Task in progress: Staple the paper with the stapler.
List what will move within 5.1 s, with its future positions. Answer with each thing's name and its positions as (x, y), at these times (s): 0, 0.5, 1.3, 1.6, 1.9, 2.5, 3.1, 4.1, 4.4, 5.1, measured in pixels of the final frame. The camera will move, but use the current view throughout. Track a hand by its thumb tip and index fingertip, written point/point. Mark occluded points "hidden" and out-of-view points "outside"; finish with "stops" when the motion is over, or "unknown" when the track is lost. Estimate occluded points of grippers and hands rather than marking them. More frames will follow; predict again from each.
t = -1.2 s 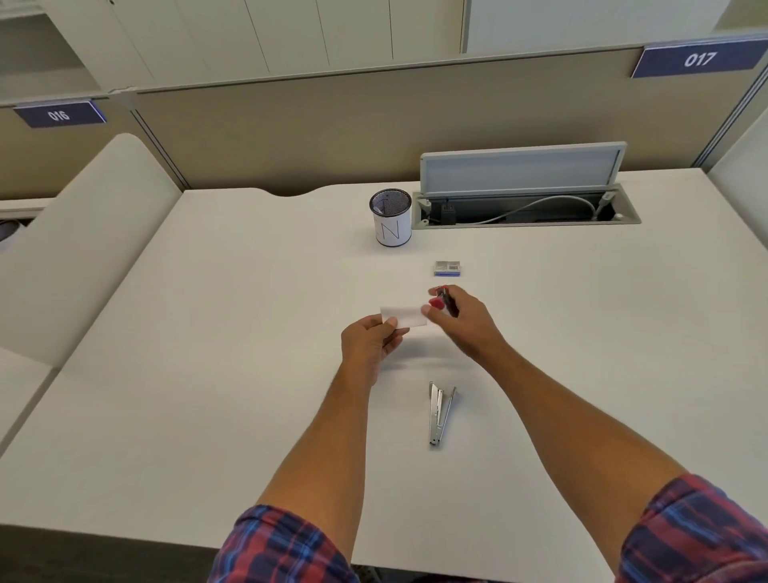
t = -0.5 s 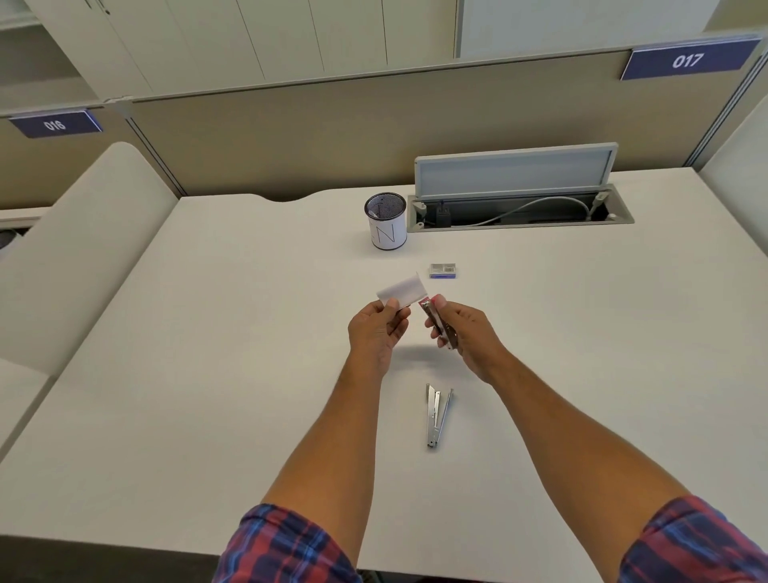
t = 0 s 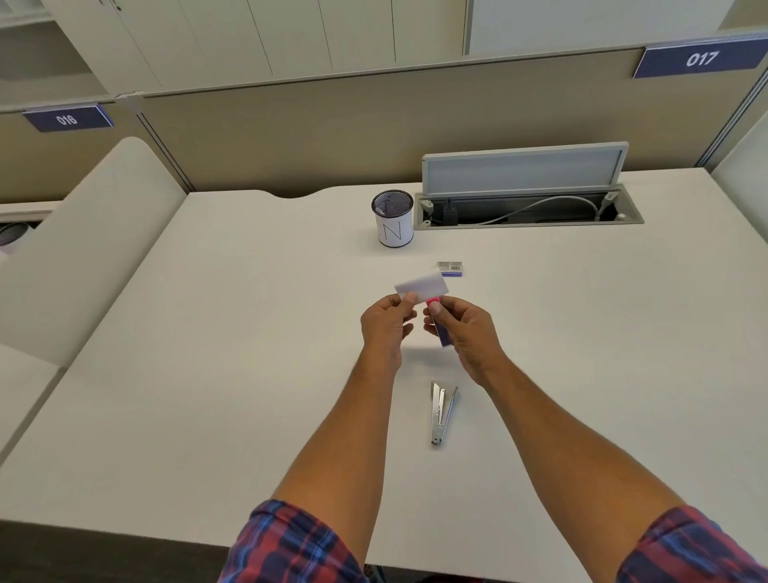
small folded white paper: (422, 287) (430, 293) (437, 302) (425, 297) (420, 299) (430, 313) (433, 310) (406, 210) (400, 194) (388, 207)
small pink-tipped stapler: (440, 322) (441, 324) (448, 333) (456, 326) (469, 325) (481, 315) (485, 314) (434, 200) (420, 181) (409, 194)
left hand: (415, 297)/(412, 304) (422, 302)/(419, 307) (444, 308)/(444, 309) (411, 304)/(422, 303) (422, 330)/(427, 328) (393, 302)/(417, 316) (411, 303)/(414, 310) (384, 238)/(373, 221) (387, 225)/(382, 207) (399, 212)/(387, 200)
right hand: (434, 302)/(428, 298) (435, 301)/(430, 300) (441, 305)/(434, 325) (456, 295)/(444, 307) (444, 295)/(437, 312) (449, 308)/(449, 301) (453, 303)/(453, 300) (420, 209)/(425, 216) (409, 188)/(415, 189) (391, 181)/(404, 205)

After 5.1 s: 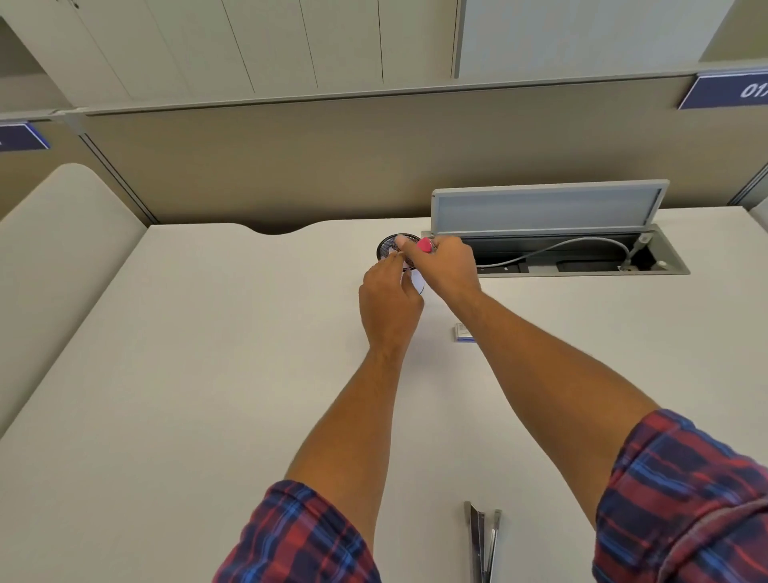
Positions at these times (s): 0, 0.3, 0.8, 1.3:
small pink-tipped stapler: (426, 246) (457, 286) (568, 469) (575, 544)
left hand: (414, 271)/(398, 254) (455, 285)/(452, 271) (548, 434)/(563, 443) (557, 504)/(572, 515)
right hand: (404, 232)/(419, 258) (469, 281)/(450, 292) (576, 437)/(581, 473) (595, 512)/(603, 547)

